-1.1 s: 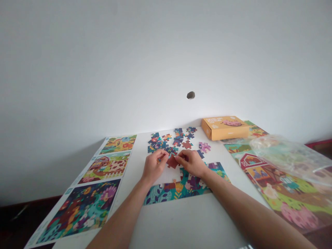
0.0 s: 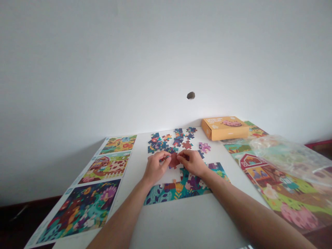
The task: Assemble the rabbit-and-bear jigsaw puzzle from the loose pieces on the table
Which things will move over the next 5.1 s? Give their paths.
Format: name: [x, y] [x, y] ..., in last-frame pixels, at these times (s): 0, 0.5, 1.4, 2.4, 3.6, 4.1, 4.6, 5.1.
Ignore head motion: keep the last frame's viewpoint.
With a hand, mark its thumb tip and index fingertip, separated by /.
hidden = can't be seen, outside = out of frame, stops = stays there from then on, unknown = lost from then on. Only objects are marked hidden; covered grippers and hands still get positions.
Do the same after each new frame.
reddish-brown puzzle piece: [174, 160] [173, 157] [174, 175] [175, 175] hidden hidden hidden hidden
left hand: [170, 158]/[172, 157] [170, 157]/[170, 159] [173, 167]/[175, 170] [177, 170]/[174, 170] [159, 154]/[158, 152] [164, 158]/[166, 150] [164, 158]/[163, 152] [165, 158]/[163, 156]
right hand: [179, 158]/[178, 160] [180, 154]/[180, 158] [183, 150]/[186, 159] [184, 150]/[188, 159] [185, 156]/[185, 152] [184, 155]/[183, 150] [179, 162]/[177, 154] [178, 163]/[175, 156]

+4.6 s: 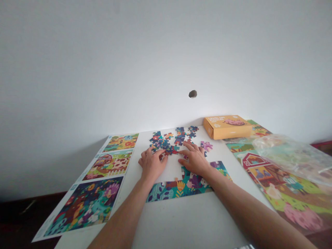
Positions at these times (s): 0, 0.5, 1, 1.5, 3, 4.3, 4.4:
navy puzzle piece with orange patch: hidden hidden hidden hidden [192, 135] [193, 146] [194, 146]
left hand: [166, 156]/[164, 151] [166, 156]/[165, 155] [157, 152]/[153, 144] [158, 154]/[158, 144] [183, 180]/[184, 161] [182, 182]/[193, 173] [181, 182]/[193, 172]
right hand: [181, 160]/[179, 152] [180, 161]/[177, 155] [179, 160]/[178, 155] [179, 159]/[178, 156] [187, 148]/[190, 139] [193, 148]/[194, 142] [194, 149]/[194, 139]

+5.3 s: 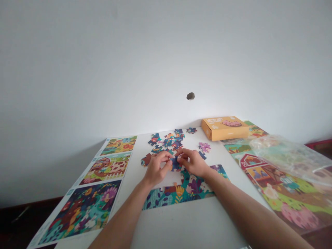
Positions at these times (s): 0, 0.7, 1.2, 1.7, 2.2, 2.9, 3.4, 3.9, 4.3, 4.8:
navy puzzle piece with orange patch: [175, 163] [174, 177] [173, 176] [173, 175] [174, 175] [175, 174] [173, 172] [183, 153] stops
left hand: [172, 161]/[173, 160] [172, 168]/[177, 166] [174, 176]/[178, 168] [174, 177]/[177, 170] [176, 180]/[177, 169] [174, 171]/[175, 168] [168, 157]/[171, 158] [173, 163]/[176, 165] [181, 173]/[180, 174] [184, 185]/[188, 179]
right hand: [179, 160]/[176, 157] [177, 171]/[180, 171] [176, 172]/[180, 171] [177, 173]/[179, 171] [177, 172]/[180, 171] [176, 184]/[178, 169] [176, 180]/[176, 168] [187, 152]/[187, 147] [186, 156]/[186, 153] [193, 138]/[192, 132]

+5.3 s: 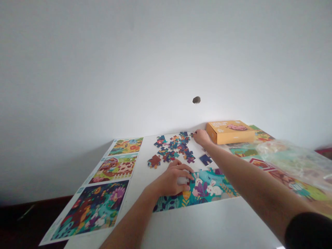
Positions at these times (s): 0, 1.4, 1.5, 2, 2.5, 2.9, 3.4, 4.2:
blue and teal puzzle piece: [193, 134] [182, 161] [182, 158] [184, 168] [181, 177] [182, 178] [181, 179] [185, 162]
left hand: [190, 190]/[195, 183] [178, 156]/[180, 154] [178, 156]/[178, 154] [180, 159]/[180, 165] [180, 164]/[178, 171] [179, 165]/[178, 172] [178, 165]/[182, 165] [169, 156]/[172, 155]
right hand: [196, 135]/[196, 136] [183, 160]/[182, 160] [183, 159]/[184, 158] [183, 161]/[186, 163] [183, 175]/[181, 164] [184, 176]/[181, 165] [183, 175]/[182, 173] [188, 160]/[189, 161]

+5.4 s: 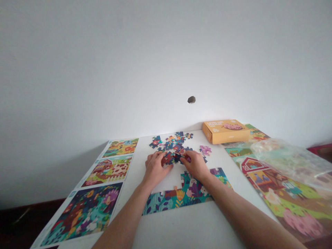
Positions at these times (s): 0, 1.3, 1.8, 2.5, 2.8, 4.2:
brown and orange puzzle piece: [171, 138] [171, 138] [171, 138] [171, 138] [171, 138] [175, 168]
dark purple and red puzzle piece: hidden [169, 154] [171, 155] [163, 158] [163, 157] hidden
left hand: [170, 164]/[167, 152] [170, 164]/[171, 158] [167, 163]/[170, 155] [164, 161]/[163, 157] [166, 162]/[171, 158] [172, 161]/[175, 156]
right hand: [182, 159]/[182, 158] [177, 166]/[177, 152] [175, 171]/[173, 158] [177, 170]/[174, 160] [180, 169]/[178, 161] [178, 163]/[174, 155]

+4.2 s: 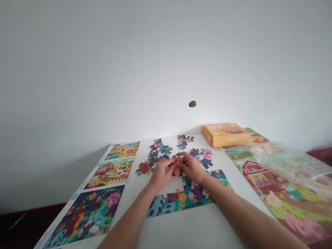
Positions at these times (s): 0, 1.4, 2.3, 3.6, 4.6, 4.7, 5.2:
brown and orange puzzle piece: [177, 170] [177, 185] stops
left hand: [174, 163]/[177, 159] [171, 164]/[173, 164] [171, 166]/[174, 168] [166, 161]/[170, 162] [156, 156]/[159, 156] [155, 156]/[157, 154] [163, 163]/[163, 158]
right hand: [180, 166]/[176, 157] [179, 179]/[176, 176] [178, 183]/[176, 176] [176, 181]/[178, 176] [177, 175]/[179, 175] [178, 166]/[179, 166] [178, 165]/[177, 158]

